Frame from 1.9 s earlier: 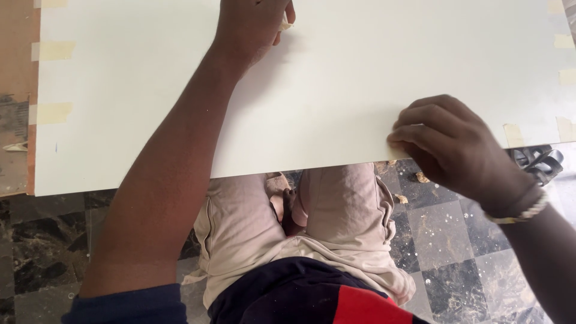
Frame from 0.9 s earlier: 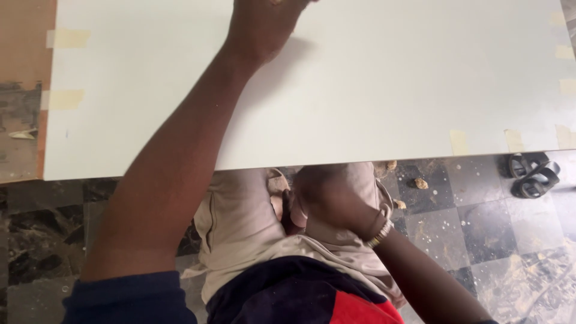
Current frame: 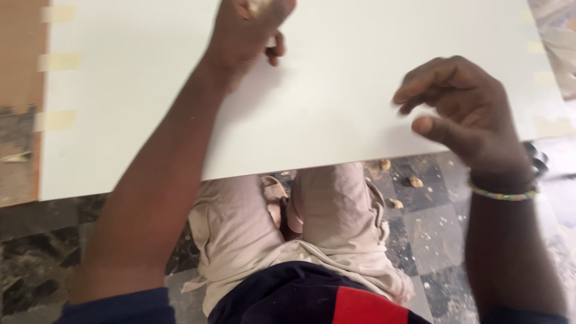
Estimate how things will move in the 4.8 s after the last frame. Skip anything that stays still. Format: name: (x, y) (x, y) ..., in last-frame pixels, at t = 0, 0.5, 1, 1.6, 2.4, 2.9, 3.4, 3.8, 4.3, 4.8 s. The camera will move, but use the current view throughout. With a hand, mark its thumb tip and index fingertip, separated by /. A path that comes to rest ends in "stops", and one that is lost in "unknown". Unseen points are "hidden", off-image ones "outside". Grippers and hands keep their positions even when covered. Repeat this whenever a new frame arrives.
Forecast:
large white board: (292, 54) (292, 54) (292, 54) (292, 54) (292, 54) (292, 54) (292, 54) (276, 58) (253, 45) (243, 39)
crumpled wad of masking tape: (256, 6) (251, 11) (252, 10) (250, 11) (271, 28) (287, 50) (274, 23) (265, 40) (220, 56) hidden
strip of masking tape: hidden hidden hidden (440, 146) (327, 189) hidden hidden hidden hidden hidden
left hand: (294, 3)/(286, 18) (298, 8)/(274, 16) (301, 7)/(283, 11) (295, 5)/(275, 13) (295, 20)/(292, 13) (320, 57)/(313, 68) (311, 15)/(291, 36) (307, 49)/(276, 52) (251, 58)/(229, 50) unknown
right hand: (436, 97)/(405, 78) (404, 165)/(431, 126) (409, 161)/(437, 128) (446, 138)/(456, 145) (388, 218)/(362, 224) (356, 111)/(313, 86) (478, 86)/(501, 66) (506, 101)/(529, 110) (458, 121)/(478, 129) (400, 108)/(425, 81)

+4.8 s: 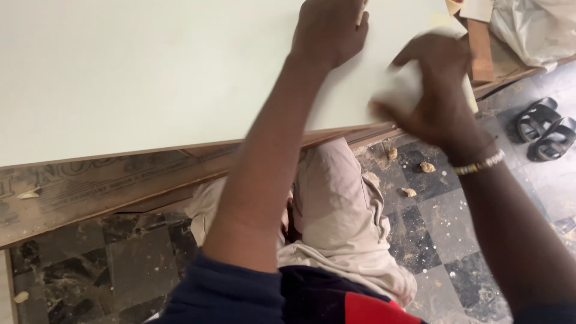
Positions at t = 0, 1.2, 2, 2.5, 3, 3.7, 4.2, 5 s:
large white board: (193, 31) outside stops
crumpled wad of masking tape: hidden (363, 2) outside outside outside outside outside outside
strip of masking tape: (536, 88) (536, 88) (536, 88) hidden hidden hidden (445, 94) hidden
right hand: (392, 86)/(416, 54) (385, 108)/(390, 98) (361, 140)/(356, 140) (355, 40)/(363, 16) (378, 30)/(372, 0) (413, 124)/(446, 91) (441, 102)/(453, 94) (399, 139)/(397, 139)

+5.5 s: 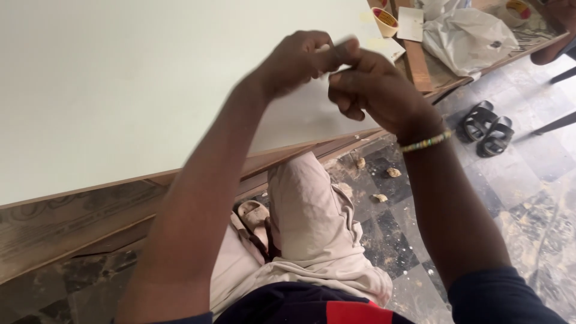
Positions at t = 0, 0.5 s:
crumpled wad of masking tape: (296, 28) (320, 40)
left hand: (347, 48)/(321, 67) (335, 25)/(325, 45)
right hand: (339, 84)/(336, 88) (412, 69)/(414, 58)

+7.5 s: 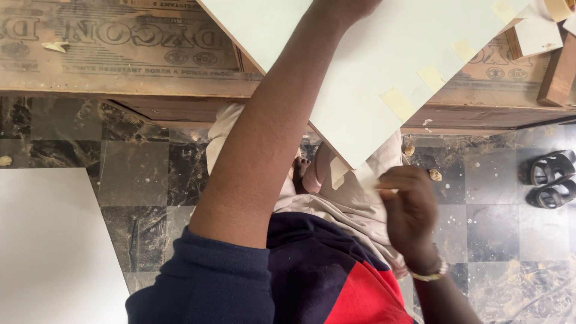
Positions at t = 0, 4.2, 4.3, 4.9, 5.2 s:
strip of masking tape: (397, 104) (341, 194) (400, 186) hidden hidden
left hand: (330, 9)/(322, 26) outside outside outside outside
right hand: (384, 189)/(383, 189) (366, 187)/(365, 187) (404, 177)/(411, 184) (427, 41)/(405, 29) (398, 83)/(422, 64)

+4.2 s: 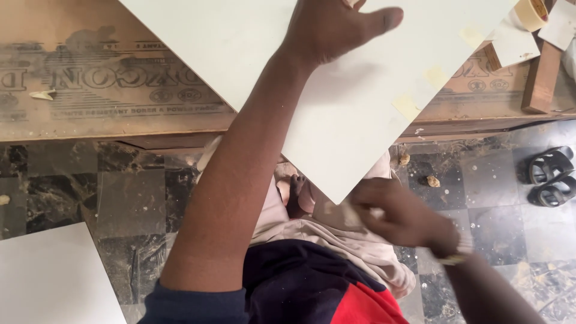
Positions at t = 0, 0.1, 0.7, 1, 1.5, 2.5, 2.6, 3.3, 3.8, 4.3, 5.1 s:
crumpled wad of masking tape: (353, 3) (363, 1) (372, 1) outside outside outside outside (397, 25) outside outside outside
strip of masking tape: (340, 214) (399, 207) hidden hidden hidden hidden hidden hidden hidden hidden hidden
strip of masking tape: (406, 108) (406, 108) (406, 108) (406, 108) (409, 116) (414, 129) (413, 130) (411, 96) hidden hidden hidden
left hand: (400, 11)/outside (412, 21)/outside (418, 12)/(385, 25) outside outside outside outside/(365, 1) (436, 21)/(423, 25) outside outside outside
right hand: (365, 208)/(364, 208) (401, 200)/(409, 206) (415, 71)/(392, 60) (389, 110)/(412, 90) (376, 105)/(407, 103) (436, 136)/(434, 141) (425, 138)/(423, 143) (426, 127)/(428, 140) (418, 72)/(438, 57) (405, 74)/(433, 75) (478, 73)/(462, 68)

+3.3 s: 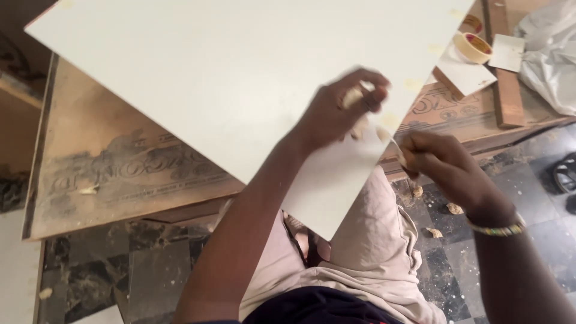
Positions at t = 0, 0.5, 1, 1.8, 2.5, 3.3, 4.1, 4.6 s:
crumpled wad of masking tape: (353, 95) (322, 57) (321, 64) (319, 64) (317, 63) (316, 63) (310, 64) (311, 66)
strip of masking tape: (390, 120) (390, 120) (390, 120) (390, 120) (390, 123) (390, 127) (399, 130) (394, 139)
left hand: (378, 89)/(375, 89) (352, 44)/(341, 69) (356, 50)/(332, 73) (350, 51)/(332, 74) (351, 49)/(330, 73) (348, 48)/(330, 72) (341, 47)/(323, 73) (340, 51)/(322, 75)
right hand: (409, 163)/(415, 174) (386, 122)/(400, 106) (376, 124)/(401, 120) (436, 113)/(422, 111) (374, 129)/(394, 123) (402, 124)/(405, 122) (408, 126)/(408, 129) (397, 142)/(394, 147)

